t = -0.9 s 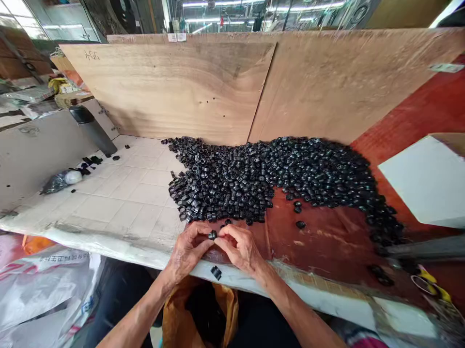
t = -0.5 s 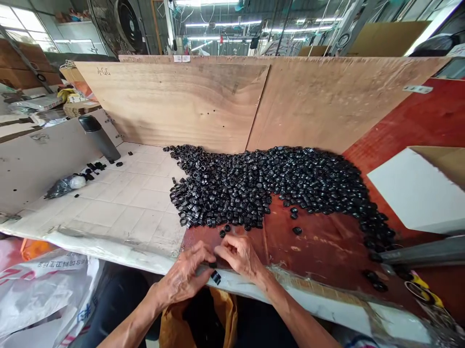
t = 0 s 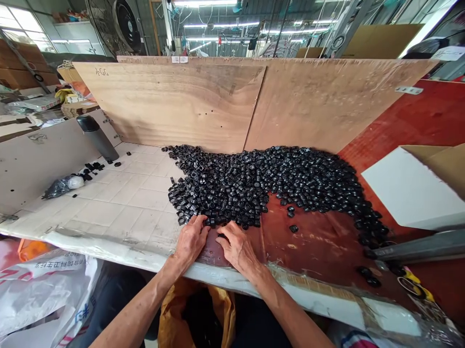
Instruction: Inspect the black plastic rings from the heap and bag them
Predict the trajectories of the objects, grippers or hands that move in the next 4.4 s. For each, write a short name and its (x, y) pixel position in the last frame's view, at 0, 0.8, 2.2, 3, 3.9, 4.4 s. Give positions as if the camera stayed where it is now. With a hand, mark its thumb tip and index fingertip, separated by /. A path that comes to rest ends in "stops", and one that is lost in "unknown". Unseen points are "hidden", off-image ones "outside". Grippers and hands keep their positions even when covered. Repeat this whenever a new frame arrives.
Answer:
black plastic ring: (207, 223) (212, 236) (214, 237) (214, 236) hidden hidden
left hand: (205, 226)/(208, 218) (210, 242)/(209, 235) (215, 242)/(215, 235) (214, 240)/(213, 235) (213, 239)/(211, 227) (206, 238)/(210, 230)
right hand: (221, 237)/(217, 236) (219, 239)/(213, 234) (219, 237)/(217, 243) (219, 240)/(216, 237) (234, 230)/(232, 224) (223, 233)/(217, 230)

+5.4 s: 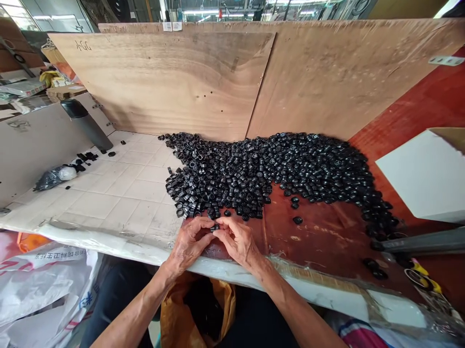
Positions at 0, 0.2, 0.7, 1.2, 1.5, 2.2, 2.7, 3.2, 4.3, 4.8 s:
black plastic ring: (214, 227) (214, 229) (213, 227) (213, 228) (211, 234) (207, 275) hidden hidden hidden hidden
left hand: (212, 232)/(214, 227) (213, 233)/(214, 227) (210, 231)/(212, 225) (212, 232)/(213, 227) (211, 239)/(212, 234) (202, 226)/(203, 229) (212, 234)/(209, 225) (213, 235)/(210, 226) (214, 236)/(212, 229) (213, 235)/(212, 229)
right hand: (217, 230)/(215, 223) (219, 228)/(219, 237) (215, 234)/(220, 240) (218, 231)/(218, 235) (217, 238)/(216, 240) (221, 228)/(216, 228) (219, 231)/(214, 228) (220, 231)/(215, 225) (217, 232)/(214, 231) (216, 233)/(212, 228)

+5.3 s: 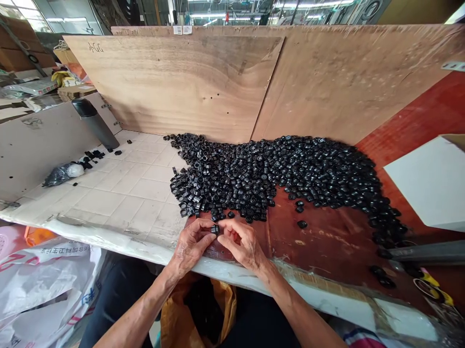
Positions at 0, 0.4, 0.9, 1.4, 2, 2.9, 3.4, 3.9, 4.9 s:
black plastic ring: (215, 229) (216, 230) (208, 279) hidden hidden hidden hidden hidden hidden
left hand: (216, 235)/(214, 228) (216, 235)/(215, 229) (211, 263)/(210, 257) (207, 226)/(210, 223) (213, 231)/(217, 225) (217, 235)/(216, 226) stops
right hand: (220, 234)/(224, 241) (220, 234)/(220, 236) (220, 232)/(217, 232) (229, 226)/(217, 216) (226, 229)/(220, 227) (224, 231)/(224, 233) (223, 231)/(221, 220) (222, 230)/(220, 228) (223, 229)/(219, 227)

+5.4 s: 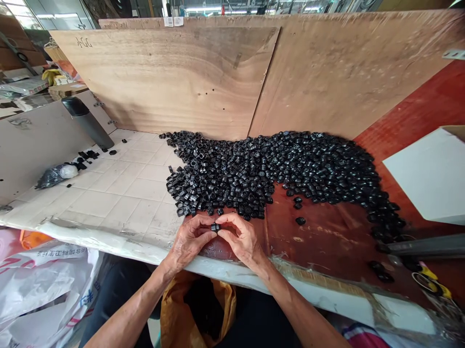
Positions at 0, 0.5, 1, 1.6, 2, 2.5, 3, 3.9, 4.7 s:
black plastic ring: (215, 227) (216, 227) (216, 230) (213, 228) (214, 227) (213, 224) (216, 232) (208, 250) hidden
left hand: (215, 233)/(215, 225) (216, 232)/(215, 225) (215, 233)/(219, 226) (215, 233)/(215, 225) (216, 232)/(215, 225) (213, 229)/(212, 223) (214, 236)/(216, 229) (202, 255)/(208, 251) (214, 221)/(219, 212)
right hand: (222, 230)/(218, 223) (220, 229)/(217, 230) (219, 227)/(224, 238) (219, 228)/(214, 227) (218, 225)/(217, 218) (216, 230)/(220, 237) (220, 227)/(224, 240) (211, 252)/(214, 254) (235, 220)/(229, 216)

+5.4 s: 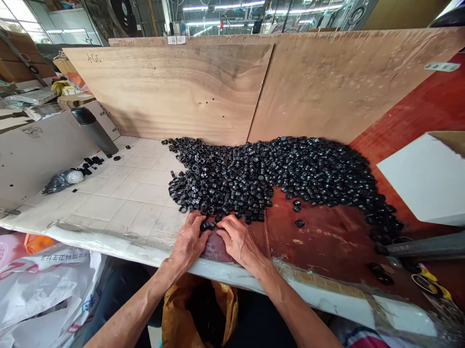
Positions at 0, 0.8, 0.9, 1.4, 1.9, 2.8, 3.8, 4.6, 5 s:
black plastic ring: (204, 225) (213, 226) (212, 227) (207, 227) (210, 230) (217, 230) stops
left hand: (204, 229)/(206, 218) (210, 229)/(215, 220) (211, 228)/(217, 224) (206, 231)/(206, 221) (210, 234)/(212, 224) (216, 235)/(216, 227) stops
right hand: (222, 230)/(215, 231) (226, 229)/(222, 225) (226, 230)/(222, 225) (226, 230)/(222, 226) (226, 229)/(222, 225) (220, 232)/(219, 225) (221, 233)/(216, 228) (221, 228)/(223, 241) (217, 235)/(224, 243)

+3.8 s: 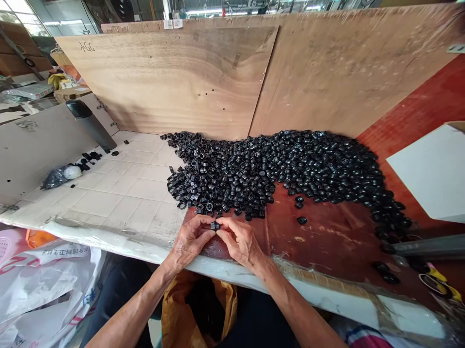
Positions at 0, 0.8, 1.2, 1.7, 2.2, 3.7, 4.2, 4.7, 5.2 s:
black plastic ring: (215, 226) (214, 227) (213, 225) (213, 226) (215, 229) (214, 248) stops
right hand: (220, 230)/(215, 225) (219, 225)/(222, 238) (215, 231)/(222, 240) (219, 230)/(214, 228) (219, 233)/(219, 234) (223, 226)/(216, 223) stops

